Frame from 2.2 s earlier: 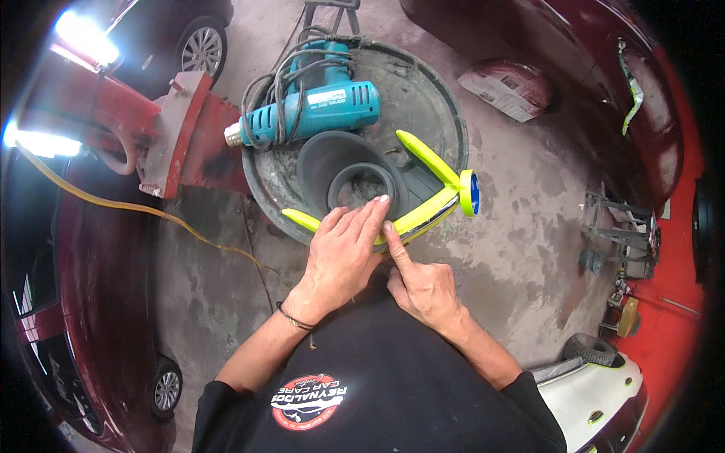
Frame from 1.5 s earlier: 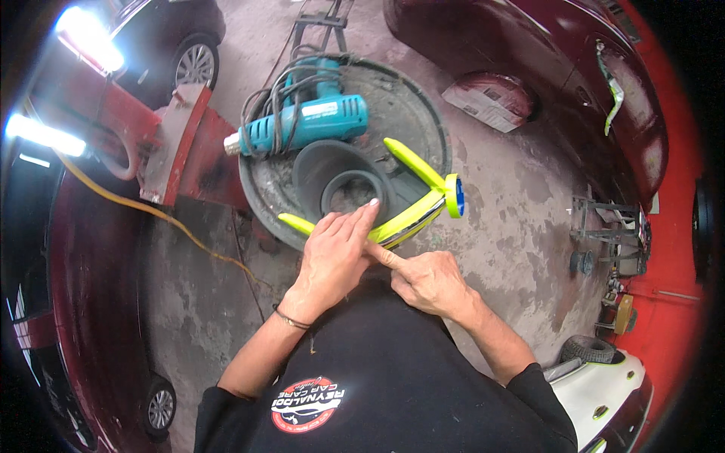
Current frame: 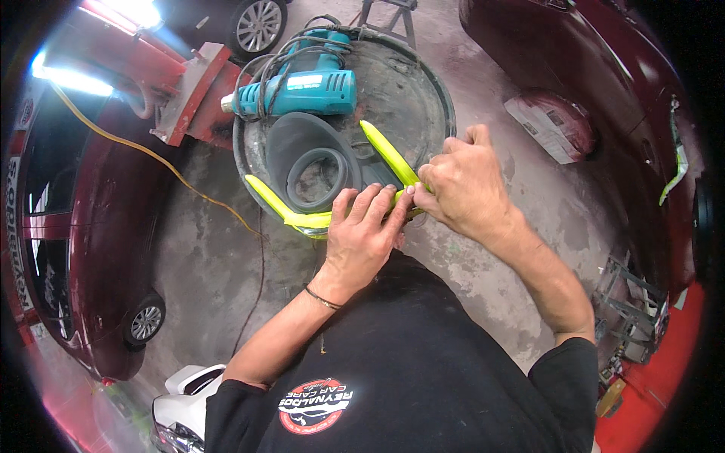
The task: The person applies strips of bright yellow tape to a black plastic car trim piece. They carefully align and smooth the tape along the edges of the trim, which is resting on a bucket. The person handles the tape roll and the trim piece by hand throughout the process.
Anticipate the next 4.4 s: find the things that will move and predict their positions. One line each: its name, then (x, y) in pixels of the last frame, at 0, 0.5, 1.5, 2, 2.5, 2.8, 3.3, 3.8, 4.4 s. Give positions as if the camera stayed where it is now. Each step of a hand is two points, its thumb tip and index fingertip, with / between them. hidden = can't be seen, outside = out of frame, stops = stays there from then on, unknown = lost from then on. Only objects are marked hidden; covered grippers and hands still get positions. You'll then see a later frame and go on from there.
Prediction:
roll of bright yellow tape: (426, 188) (474, 234) (419, 312) (441, 300) (464, 286) (477, 278) (475, 157) (394, 175) (393, 177)
black plastic car trim with yellow-taped edge: (336, 185) (334, 178) (321, 175) (332, 166) (330, 163) (327, 168) (334, 177) stops
left hand: (392, 223)/(407, 191) (377, 217)/(393, 181) (374, 213)/(391, 174) (387, 207)/(428, 182) (414, 197)/(403, 178) (418, 201)/(405, 182) (283, 227)/(274, 215) (325, 225)/(310, 203) (312, 223)/(265, 197)
right hand: (417, 187)/(434, 183) (477, 237)/(472, 239) (422, 309)/(417, 314) (437, 317)/(437, 323) (446, 334)/(449, 335) (477, 268)/(478, 271) (450, 196)/(443, 173) (371, 220)/(351, 201) (371, 219)/(353, 200)

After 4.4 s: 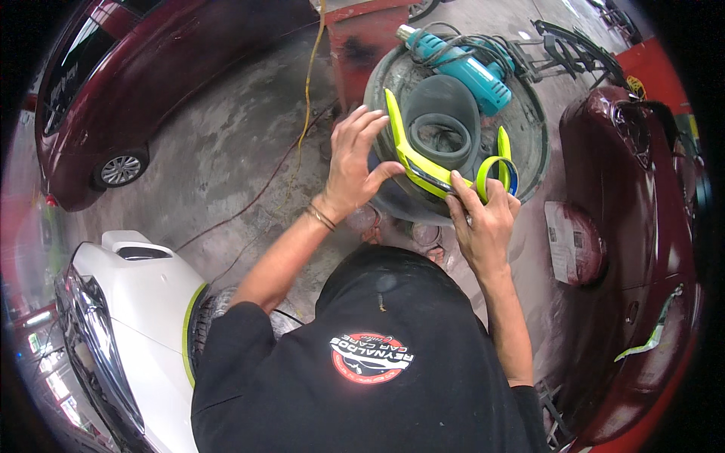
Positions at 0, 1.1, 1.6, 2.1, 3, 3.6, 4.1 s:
roll of bright yellow tape: (497, 180) (502, 277) (497, 286) (508, 288) (436, 262) (441, 256) (426, 268)
right hand: (450, 201)/(455, 175) (518, 271)/(531, 239) (502, 291)/(513, 262) (502, 314)/(501, 291) (412, 282)/(432, 253) (416, 276)/(431, 249) (404, 285)/(413, 271)

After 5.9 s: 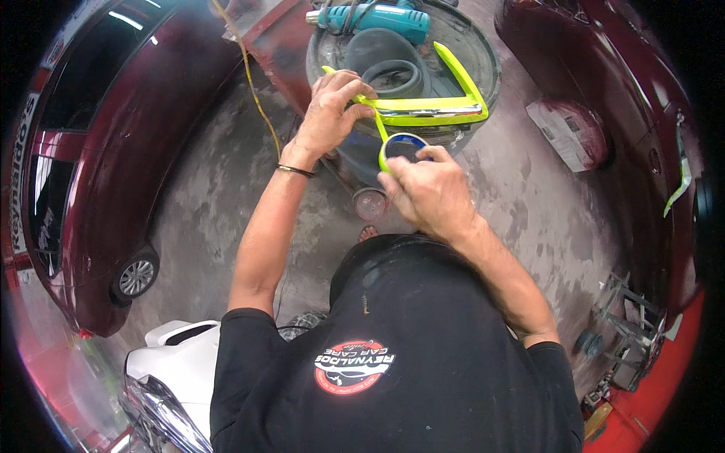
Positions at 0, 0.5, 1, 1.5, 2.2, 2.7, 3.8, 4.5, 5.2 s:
roll of bright yellow tape: (404, 155) (466, 147) (480, 125) (473, 117) (472, 128) (509, 139) (506, 108) (498, 96) (495, 94)
left hand: (370, 112)/(369, 93) (369, 115)/(368, 97) (370, 115)/(370, 97) (372, 113)/(372, 95) (434, 122)/(429, 98) (410, 124)/(407, 101) (458, 122)/(443, 90) (456, 122)/(442, 98) (467, 120)/(445, 96)
right hand: (388, 177)/(397, 168) (445, 164)/(462, 172) (451, 126)/(474, 132) (447, 119)/(468, 128) (445, 134)/(462, 138) (498, 161)/(511, 160) (492, 121)/(509, 122) (487, 117)/(502, 113) (486, 114)/(496, 109)

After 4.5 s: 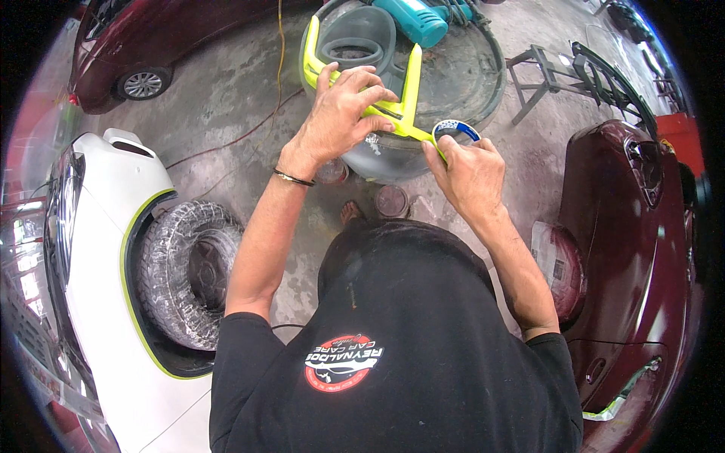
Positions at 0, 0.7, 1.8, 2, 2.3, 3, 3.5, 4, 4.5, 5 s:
roll of bright yellow tape: (455, 139) (455, 136) (463, 168) (498, 197) (493, 189) (455, 112) (454, 120) (455, 129) stops
left hand: (390, 129)/(393, 100) (403, 135)/(398, 100) (404, 118)/(387, 99) (422, 137)/(400, 88) (423, 160)/(406, 117) (318, 77)/(308, 49) (316, 69)/(331, 54) (350, 102)/(360, 64) (363, 102)/(362, 58) (354, 89)/(358, 51)
right hand: (425, 147)/(446, 157) (427, 144)/(445, 151) (443, 170)/(457, 187) (490, 194)/(495, 200) (491, 182)/(494, 179) (394, 132)/(419, 107) (386, 127)/(419, 119) (375, 123)/(419, 121) (386, 130)/(419, 119) (390, 119)/(413, 113)

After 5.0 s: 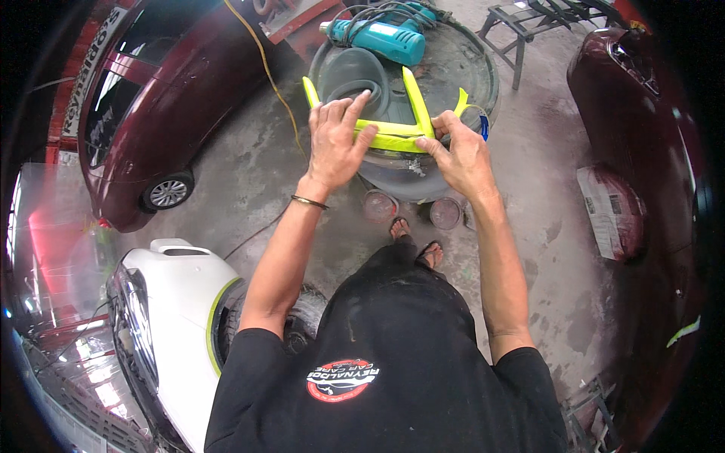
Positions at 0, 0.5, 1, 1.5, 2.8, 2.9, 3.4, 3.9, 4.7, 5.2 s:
roll of bright yellow tape: (473, 122) (473, 138) (474, 148) (475, 144) (401, 154) (395, 151) (391, 139) (394, 135) (434, 127) (436, 148)
left hand: (377, 129)/(363, 93) (362, 137)/(363, 107) (366, 132)/(373, 101) (340, 128)/(348, 104) (336, 129)/(333, 137) (337, 126)/(333, 133) (339, 124)/(329, 130) (326, 116)/(322, 111) (363, 127)/(355, 93) (355, 124)/(352, 95)
right hand: (418, 141)/(434, 127) (411, 150)/(436, 119) (432, 149)/(452, 140) (440, 145)/(470, 125) (375, 144)/(391, 146) (372, 141)/(392, 143) (373, 135)/(396, 134) (376, 133)/(399, 131) (400, 124)/(424, 132) (420, 145)/(442, 145)

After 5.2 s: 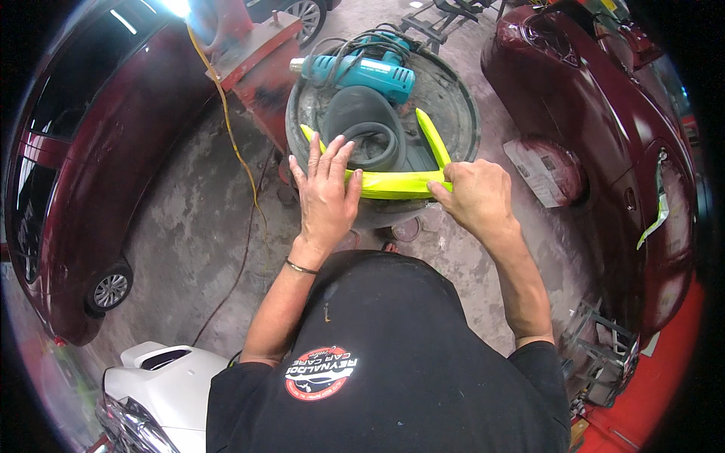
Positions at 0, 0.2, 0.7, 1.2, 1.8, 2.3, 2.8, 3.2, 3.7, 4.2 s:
roll of bright yellow tape: (450, 185) (447, 185) (463, 182) (479, 179) (468, 178) (457, 181) (451, 180) (494, 208) (443, 258) (481, 179)
left hand: (357, 175)/(350, 144) (374, 198)/(385, 166) (410, 224)/(420, 181) (404, 220)/(417, 182) (416, 228)/(430, 185) (428, 220)/(437, 177) (421, 214)/(434, 174) (426, 216)/(437, 174) (414, 213)/(440, 177) (420, 209)/(425, 176)
right hand: (436, 186)/(452, 180) (434, 185)/(451, 182) (432, 182)/(447, 179) (466, 183)/(477, 182) (454, 180)/(466, 175) (447, 178)/(459, 177) (443, 174)/(452, 179) (493, 200)/(493, 208) (438, 253)/(441, 255) (474, 180)/(480, 169)

